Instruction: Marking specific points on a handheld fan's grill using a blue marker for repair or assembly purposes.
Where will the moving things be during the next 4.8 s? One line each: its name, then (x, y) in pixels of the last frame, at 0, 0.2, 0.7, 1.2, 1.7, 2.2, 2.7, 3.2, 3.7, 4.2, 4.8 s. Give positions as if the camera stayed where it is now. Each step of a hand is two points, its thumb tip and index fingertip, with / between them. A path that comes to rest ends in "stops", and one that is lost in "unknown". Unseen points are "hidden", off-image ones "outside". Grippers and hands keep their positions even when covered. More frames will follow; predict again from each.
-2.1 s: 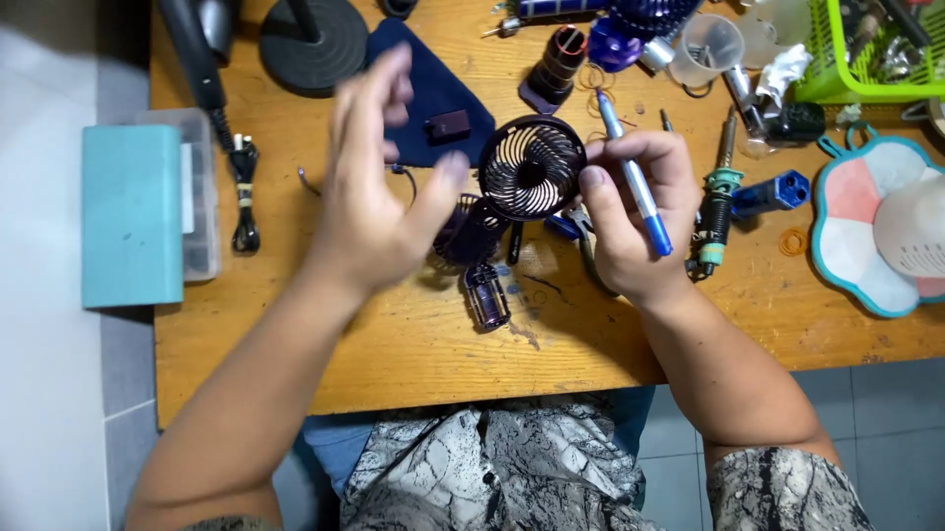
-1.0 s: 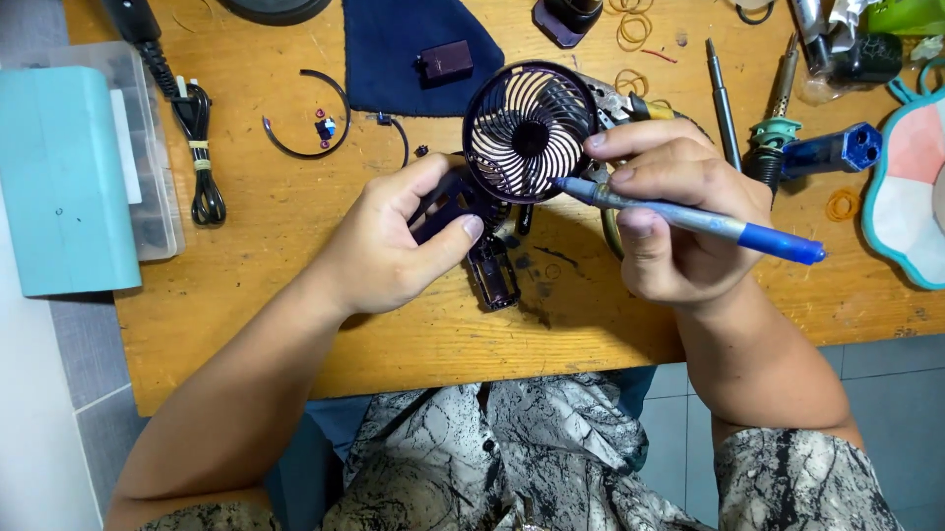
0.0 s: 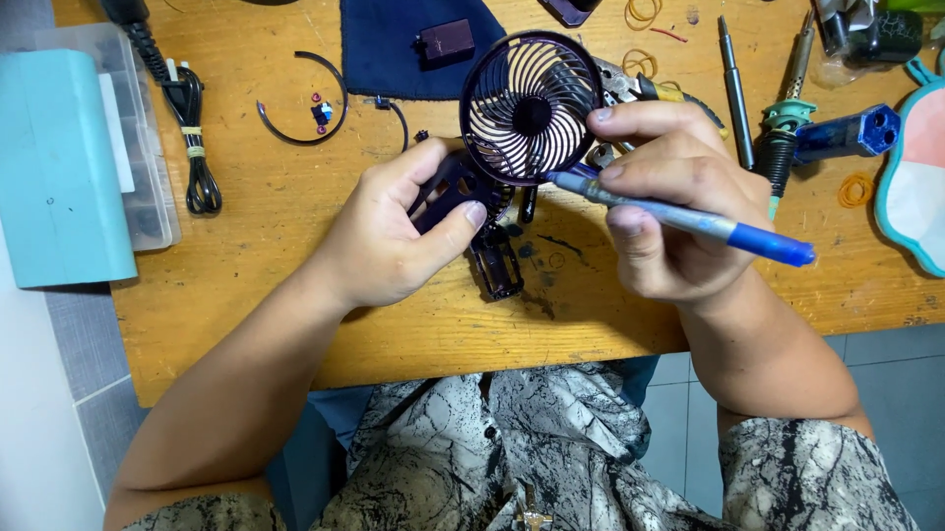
dark purple fan housing with round grill and handle: (509, 128) (512, 131) (512, 136) (514, 147) stops
blue and grey marker: (682, 218) (686, 207) (699, 204) (708, 196) (700, 203) (713, 201) (716, 203) (700, 215) (696, 216) (727, 202) (723, 210)
left hand: (481, 208)/(481, 194) (481, 211)/(471, 205) (479, 211)/(472, 205) (473, 214)/(492, 179) (472, 216)/(492, 183) (470, 215)/(491, 176) (470, 215)/(489, 177) (468, 210)/(484, 172) (471, 210)/(485, 179) (470, 211)/(491, 160) (469, 215)/(488, 168)
right hand: (625, 207)/(612, 183) (633, 197)/(618, 173) (645, 192)/(624, 170) (650, 186)/(633, 161) (644, 192)/(624, 170) (654, 189)/(636, 164) (655, 191)/(636, 169) (634, 201)/(614, 182) (634, 205)/(610, 183) (670, 188)/(640, 168) (659, 198)/(638, 175)

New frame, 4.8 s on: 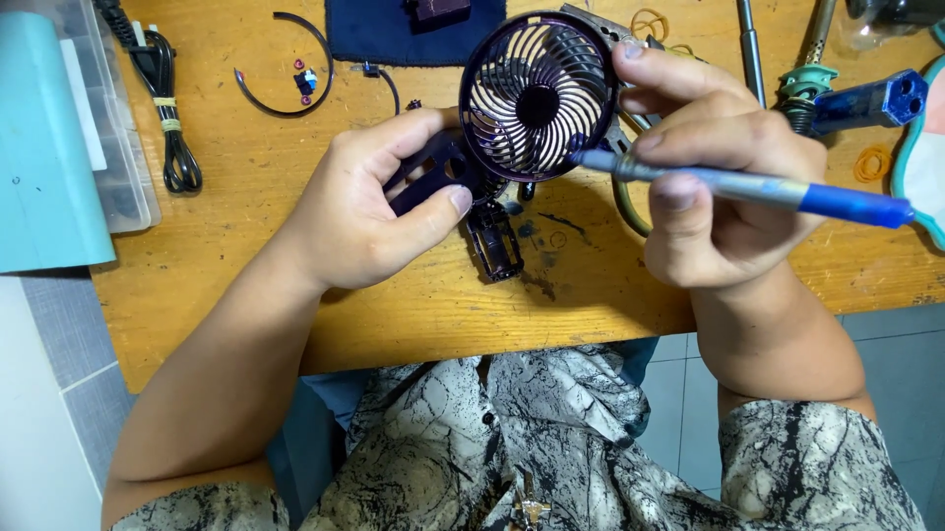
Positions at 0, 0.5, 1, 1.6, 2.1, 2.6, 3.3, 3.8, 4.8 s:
right hand: (673, 173)/(649, 148) (667, 170)/(644, 142) (652, 172)/(628, 156) (669, 176)/(648, 142) (675, 171)/(652, 145) (669, 177)/(654, 133) (686, 174)/(660, 139) (668, 165)/(644, 142) (673, 167)/(646, 147)

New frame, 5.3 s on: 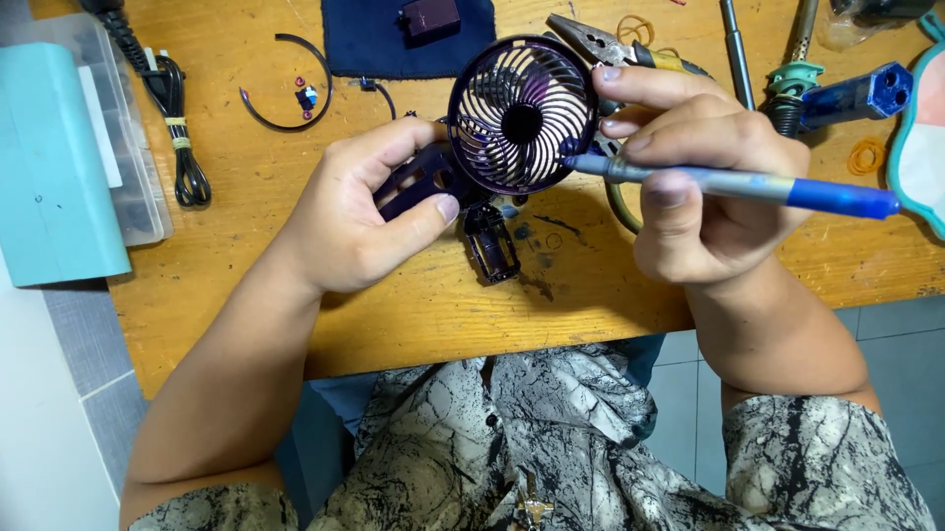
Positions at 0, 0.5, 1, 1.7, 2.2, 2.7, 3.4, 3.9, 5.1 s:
dark purple fan housing with round grill and handle: (499, 134) (499, 130) (462, 102) (466, 123) (468, 122) stops
blue and grey marker: (732, 183) (737, 172) (717, 160) (646, 182) (644, 180) (654, 186) (631, 200) (635, 201) (652, 198)
left hand: (454, 200)/(470, 160) (446, 191)/(431, 159) (375, 94)/(387, 66) (385, 95)/(402, 79) (384, 94)/(402, 80) (382, 95)/(403, 78) stops
right hand: (663, 168)/(638, 146) (668, 160)/(640, 151) (674, 158)/(637, 138) (590, 178)/(579, 145) (584, 176)/(576, 146) (601, 179)/(584, 150) (575, 202)/(557, 170) (578, 204)/(561, 171) (587, 194)/(572, 167)

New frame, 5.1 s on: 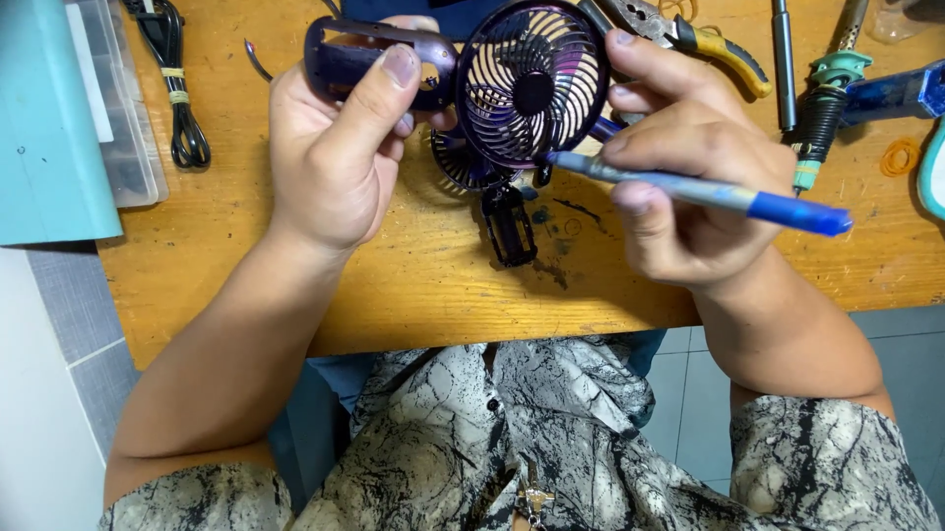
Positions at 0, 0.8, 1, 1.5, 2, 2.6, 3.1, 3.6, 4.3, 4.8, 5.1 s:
blue and grey marker: (698, 190) (723, 184) (729, 173) (720, 176) (714, 176) (717, 180) (725, 186) (717, 194) (738, 182) (720, 187) (731, 181)
right hand: (629, 182)/(609, 152) (655, 168)/(636, 142) (664, 163)/(643, 133) (660, 166)/(641, 136) (652, 166)/(639, 130) (654, 172)/(639, 132) (653, 172)/(638, 144) (643, 180)/(622, 156) (665, 175)/(642, 149) (645, 170)/(630, 151) (661, 170)/(638, 148)

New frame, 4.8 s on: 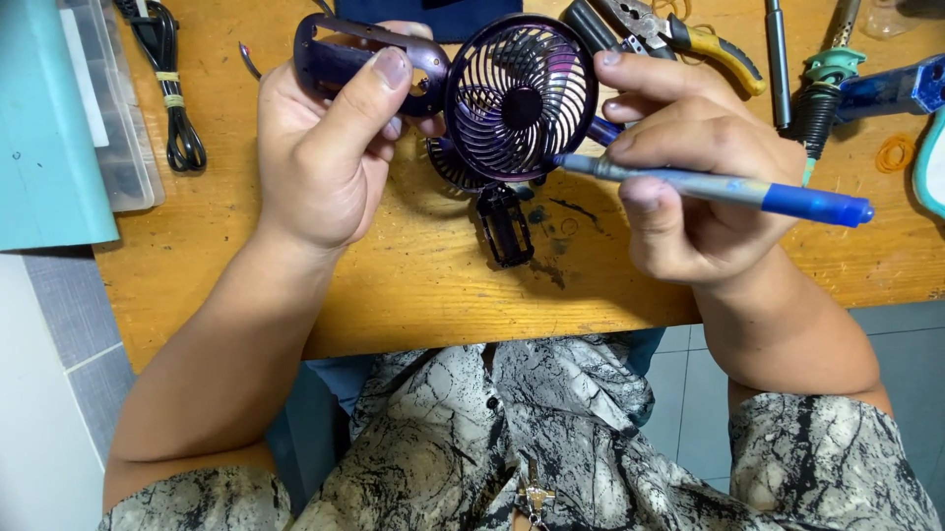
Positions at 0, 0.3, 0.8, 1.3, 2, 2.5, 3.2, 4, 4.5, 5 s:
dark purple fan housing with round grill and handle: (492, 102) (495, 106) (498, 108) (500, 109) (499, 111) (498, 111) (496, 107) (468, 122) (474, 130) (474, 131)
blue and grey marker: (713, 186) (724, 180) (726, 175) (717, 177) (725, 180) (741, 181) (737, 180) (720, 183) (693, 198) (673, 220)
left hand: (396, 59)/(420, 47) (401, 65)/(427, 47) (406, 68)/(431, 51) (406, 67)/(429, 56) (408, 72)/(426, 54) (405, 68)/(431, 52) (399, 65)/(426, 51) (393, 43)/(412, 53) (410, 48)/(430, 54) (413, 51)/(429, 72)
right hand: (639, 170)/(623, 151) (654, 169)/(632, 147) (653, 167)/(638, 136) (650, 171)/(641, 130) (664, 178)/(654, 131) (671, 167)/(649, 140) (664, 171)/(643, 147) (657, 178)/(629, 156) (630, 199)/(606, 171) (605, 221)/(591, 198)

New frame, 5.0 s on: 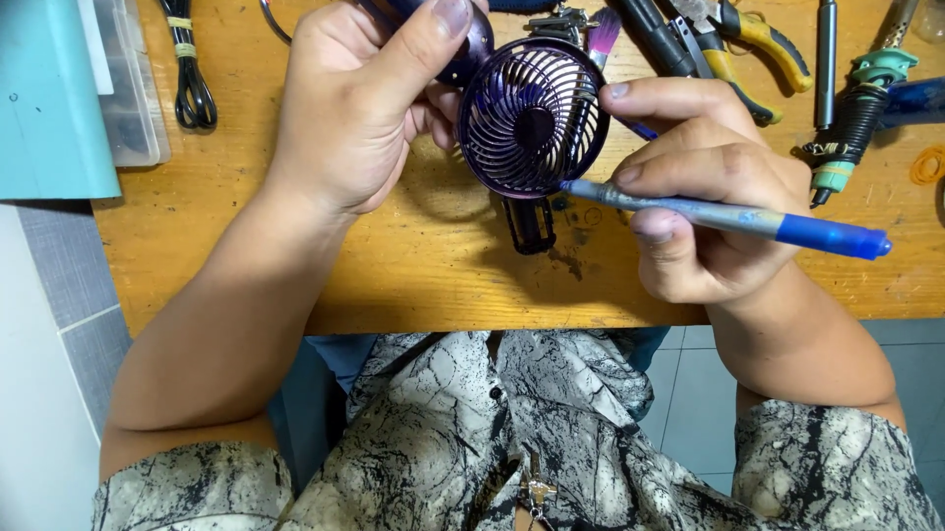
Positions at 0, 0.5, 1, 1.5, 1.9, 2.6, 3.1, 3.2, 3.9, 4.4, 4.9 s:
dark purple fan housing with round grill and handle: (514, 106) (513, 108) (514, 112) (516, 112) (519, 115) (517, 122) stops
left hand: (458, 11)/(470, 38) (456, 8)/(472, 40) (459, 12)/(478, 40) (459, 11)/(476, 48) (461, 14)/(486, 29) (465, 22)/(487, 38) (470, 29)/(472, 74) (468, 28)/(470, 75) (474, 31)/(472, 79) (472, 32)/(474, 80) (465, 25)/(488, 40)
right hand: (651, 211)/(633, 186) (633, 214)/(623, 193) (639, 215)/(627, 189) (633, 220)/(622, 197) (647, 208)/(637, 188) (642, 213)/(633, 192) (659, 206)/(653, 175) (658, 215)/(648, 186) stops

